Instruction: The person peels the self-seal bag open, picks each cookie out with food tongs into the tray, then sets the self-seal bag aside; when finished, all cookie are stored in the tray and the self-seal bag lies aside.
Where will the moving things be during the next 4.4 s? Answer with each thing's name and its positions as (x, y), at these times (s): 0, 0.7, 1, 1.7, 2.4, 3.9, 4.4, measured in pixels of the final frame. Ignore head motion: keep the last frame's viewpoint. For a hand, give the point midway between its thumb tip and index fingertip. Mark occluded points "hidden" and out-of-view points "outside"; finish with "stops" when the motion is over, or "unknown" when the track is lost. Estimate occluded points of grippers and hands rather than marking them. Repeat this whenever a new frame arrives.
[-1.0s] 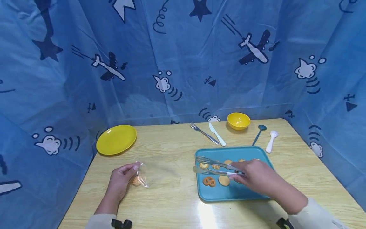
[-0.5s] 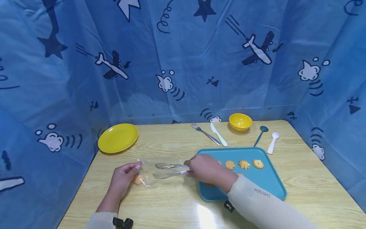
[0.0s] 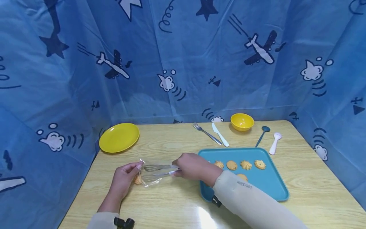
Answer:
metal food tongs: (165, 170) (161, 172) (158, 172) (167, 172) (192, 170) (281, 182) (305, 162)
swirled butter cookie: (138, 180) (138, 180) (139, 180) (150, 175) (173, 171) (258, 178) (259, 179)
right hand: (176, 171) (172, 171) (170, 172) (177, 172) (202, 171) (291, 185) (308, 172)

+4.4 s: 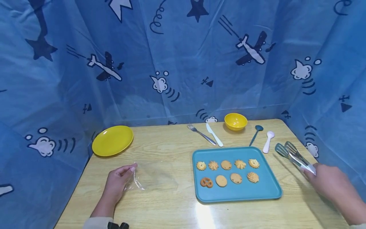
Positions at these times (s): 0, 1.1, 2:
clear self-seal bag: (152, 176) (158, 176) (159, 173)
left hand: (138, 163) (143, 165) (147, 175)

